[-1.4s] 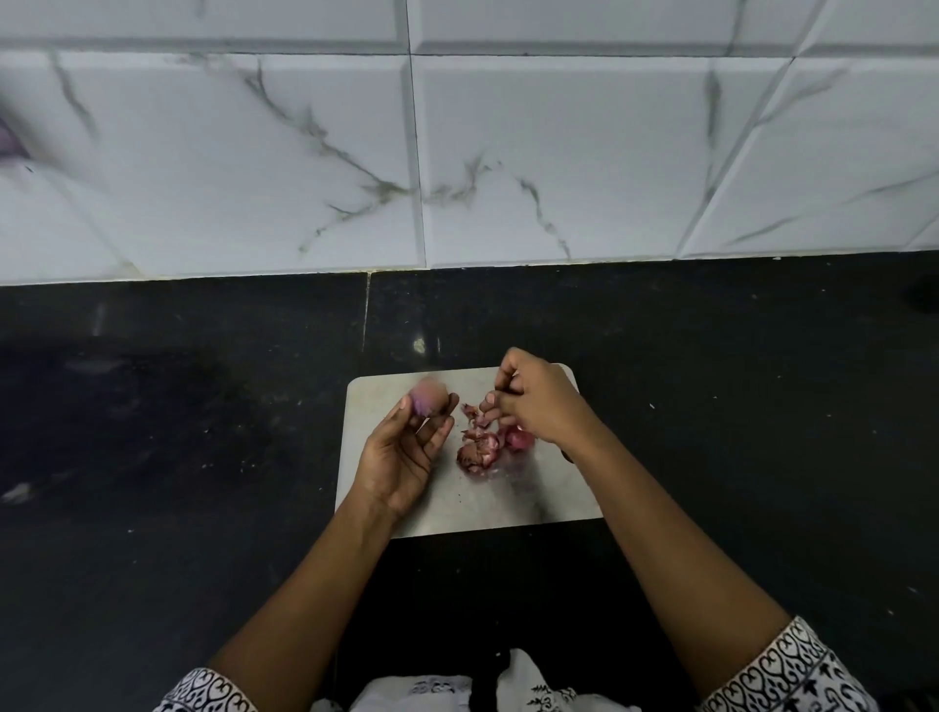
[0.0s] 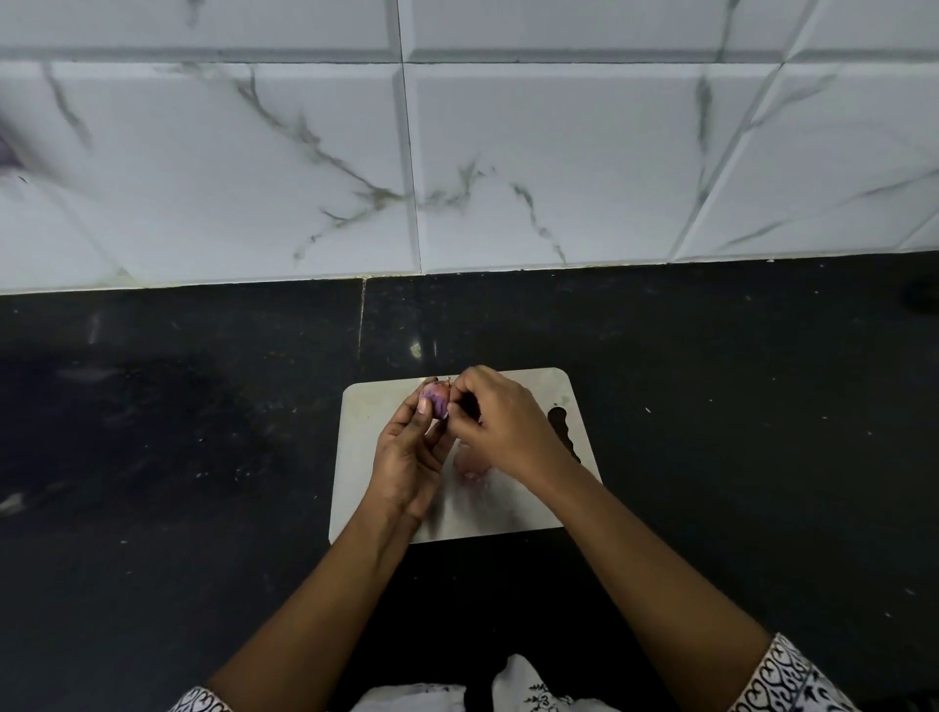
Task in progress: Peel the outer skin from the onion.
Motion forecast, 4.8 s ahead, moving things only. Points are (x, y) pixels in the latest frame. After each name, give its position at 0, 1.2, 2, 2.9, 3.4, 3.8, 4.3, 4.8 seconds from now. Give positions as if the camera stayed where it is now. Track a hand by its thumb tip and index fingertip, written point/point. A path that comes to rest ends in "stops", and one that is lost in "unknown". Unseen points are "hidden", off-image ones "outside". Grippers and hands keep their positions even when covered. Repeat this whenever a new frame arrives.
small purple onion: (436, 399) (447, 408) (456, 412) (447, 416) (443, 414) (442, 410) (441, 402) (441, 397)
left hand: (438, 396)/(444, 392) (431, 389)/(458, 400) (453, 414)/(467, 390) (452, 430)/(446, 386) (452, 428)/(444, 390) (447, 417)/(447, 383) (442, 406)/(443, 378) (426, 397)/(444, 373)
right hand: (448, 408)/(455, 404) (463, 393)/(458, 386) (472, 388)/(472, 390) (487, 388)/(484, 382) (463, 420)/(445, 387) (456, 423)/(443, 392) (454, 415)/(453, 398) (448, 420)/(446, 384)

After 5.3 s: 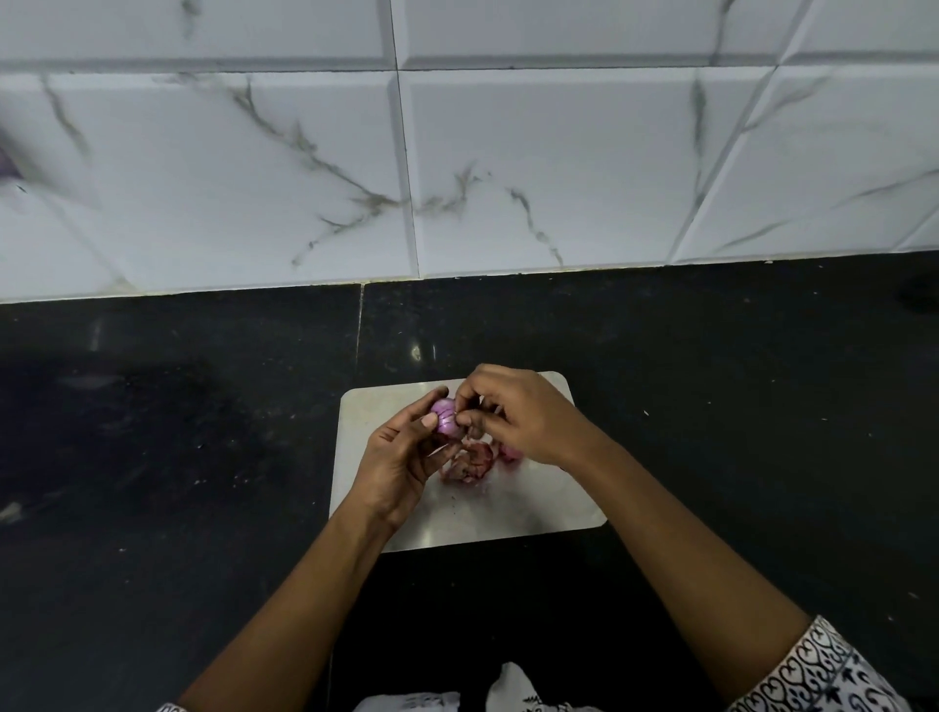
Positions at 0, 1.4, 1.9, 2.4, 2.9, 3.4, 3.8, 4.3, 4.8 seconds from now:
left hand: (437, 417)/(450, 391) (431, 392)/(451, 405) (439, 397)/(451, 411) (436, 397)/(452, 409) (441, 394)/(456, 402) (441, 395)/(454, 404) (443, 411)/(458, 407) (433, 404)/(461, 415) (440, 393)/(468, 415)
right hand: (456, 417)/(456, 406) (451, 429)/(443, 393) (454, 435)/(464, 418) (464, 415)/(469, 402) (458, 402)/(458, 378) (459, 400)/(467, 398) (484, 384)/(475, 386) (461, 409)/(452, 388) (446, 409)/(452, 386)

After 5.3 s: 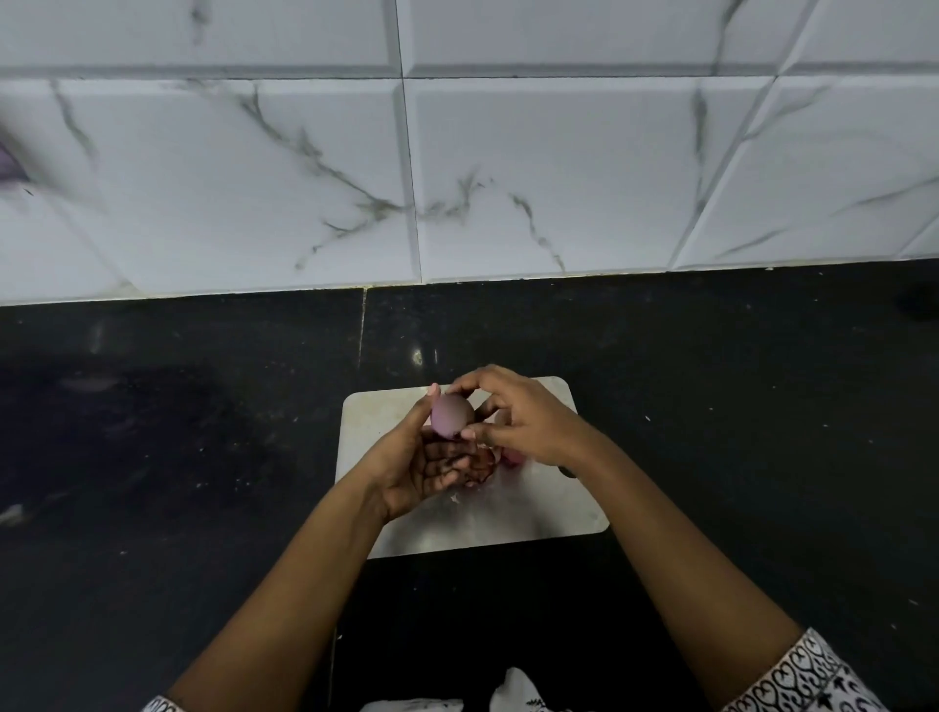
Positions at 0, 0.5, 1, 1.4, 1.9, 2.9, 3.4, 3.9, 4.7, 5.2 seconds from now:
left hand: (443, 383)/(477, 439) (444, 402)/(460, 397) (450, 404)/(467, 394) (449, 407)/(468, 398) (459, 407)/(461, 387) (453, 439)/(437, 401) (450, 425)/(441, 393) stops
right hand: (459, 434)/(448, 390) (456, 428)/(452, 388) (467, 427)/(457, 388) (464, 432)/(474, 412) (469, 397)/(468, 376) (474, 393)/(474, 391) (485, 412)/(473, 404) (458, 395)/(458, 380) (488, 408)/(482, 412) (463, 392)/(462, 378)

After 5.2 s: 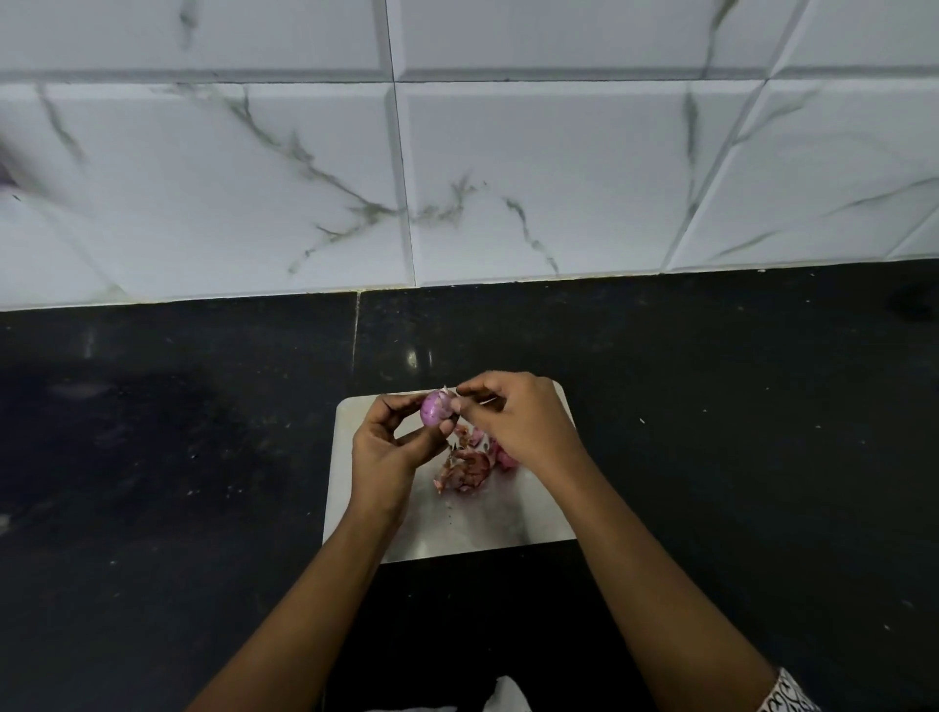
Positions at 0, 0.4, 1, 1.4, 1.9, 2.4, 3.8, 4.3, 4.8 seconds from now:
small purple onion: (439, 410) (438, 410) (436, 411) (432, 416) (436, 425) (432, 405) (439, 415) (437, 424) (450, 432)
left hand: (450, 428)/(431, 399) (452, 428)/(431, 404) (453, 435)/(428, 401) (434, 423)/(428, 400) (433, 426)/(439, 411) (418, 401)/(435, 399) (450, 439)/(437, 396) (446, 447)/(435, 404) (457, 450)/(447, 408)
right hand: (456, 397)/(455, 383) (447, 401)/(450, 390) (479, 395)/(478, 396) (468, 403)/(459, 382) (453, 427)/(441, 407) (464, 452)/(460, 443) (449, 402)/(453, 401) (452, 408)/(463, 408) (471, 414)/(468, 402)

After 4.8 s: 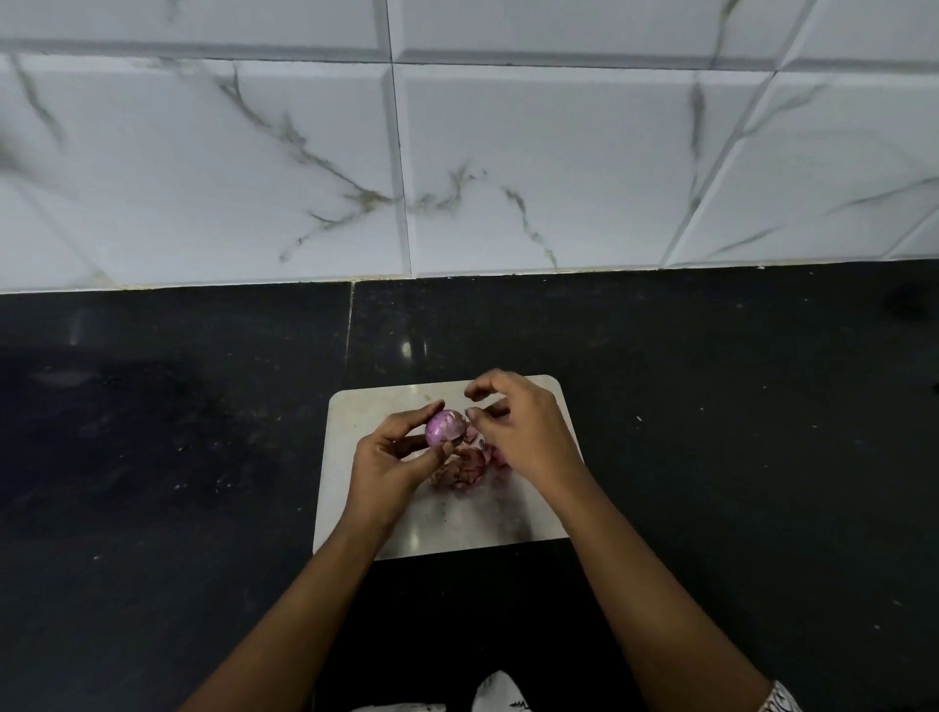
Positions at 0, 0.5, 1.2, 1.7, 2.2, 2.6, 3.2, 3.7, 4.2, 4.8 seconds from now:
small purple onion: (446, 429) (434, 425) (426, 425) (420, 416) (421, 421) (419, 427) (417, 430) (418, 426) (413, 436) (420, 420)
left hand: (453, 448)/(443, 404) (446, 442)/(436, 400) (429, 452)/(428, 404) (427, 433)/(421, 400) (432, 434)/(425, 396) (435, 444)/(415, 397) (431, 446)/(416, 405) (429, 436)/(418, 406) (424, 440)/(410, 416) (412, 421)/(416, 402)
right hand: (468, 410)/(465, 399) (446, 421)/(452, 407) (474, 427)/(474, 419) (464, 405)/(461, 400) (426, 411)/(432, 386) (427, 430)/(438, 414) (438, 419)/(435, 409) (417, 420)/(430, 405) (426, 428)/(433, 424) (446, 417)/(454, 410)

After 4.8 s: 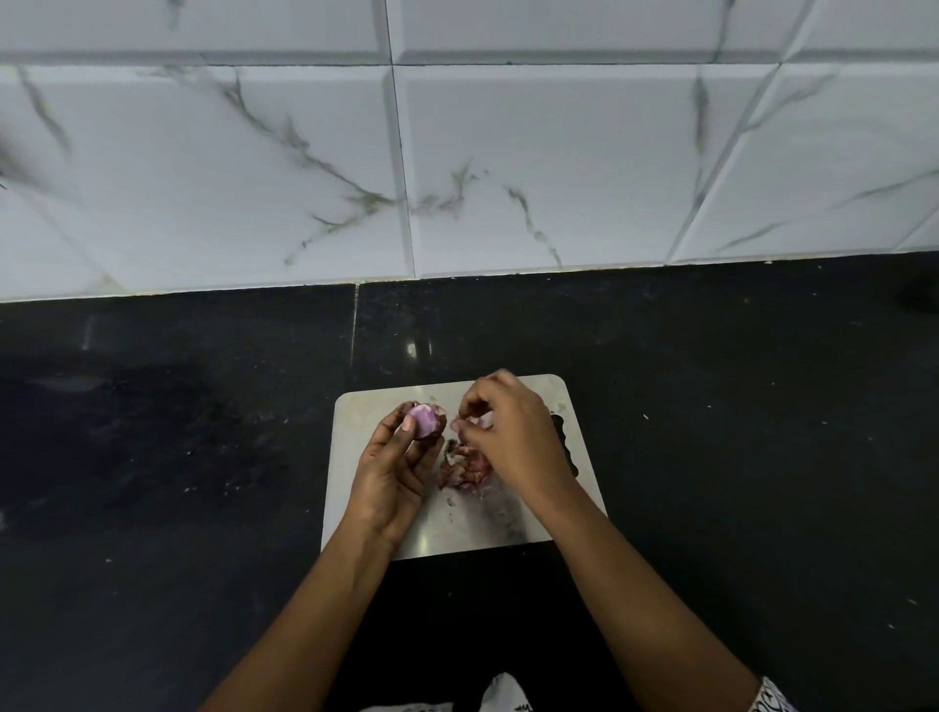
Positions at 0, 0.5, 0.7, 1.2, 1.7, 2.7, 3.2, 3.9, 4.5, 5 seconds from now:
small purple onion: (425, 421) (437, 421) (435, 424) (440, 425) (442, 417) (445, 429) (445, 425) (451, 426) (447, 437) (446, 409)
left hand: (417, 423)/(422, 404) (441, 431)/(437, 407) (437, 436)/(432, 411) (439, 431)/(429, 401) (426, 405)/(449, 406) (440, 404)/(461, 426) (439, 397)/(455, 415) (453, 403)/(466, 429) (443, 413)/(464, 431) (432, 391)/(465, 412)
right hand: (452, 419)/(459, 411) (428, 414)/(447, 398) (431, 412)/(449, 401) (482, 411)/(476, 411) (457, 434)/(443, 397) (464, 440)/(465, 426) (459, 434)/(450, 404) (470, 428)/(458, 407) (458, 441)/(455, 425) (466, 421)/(462, 411)

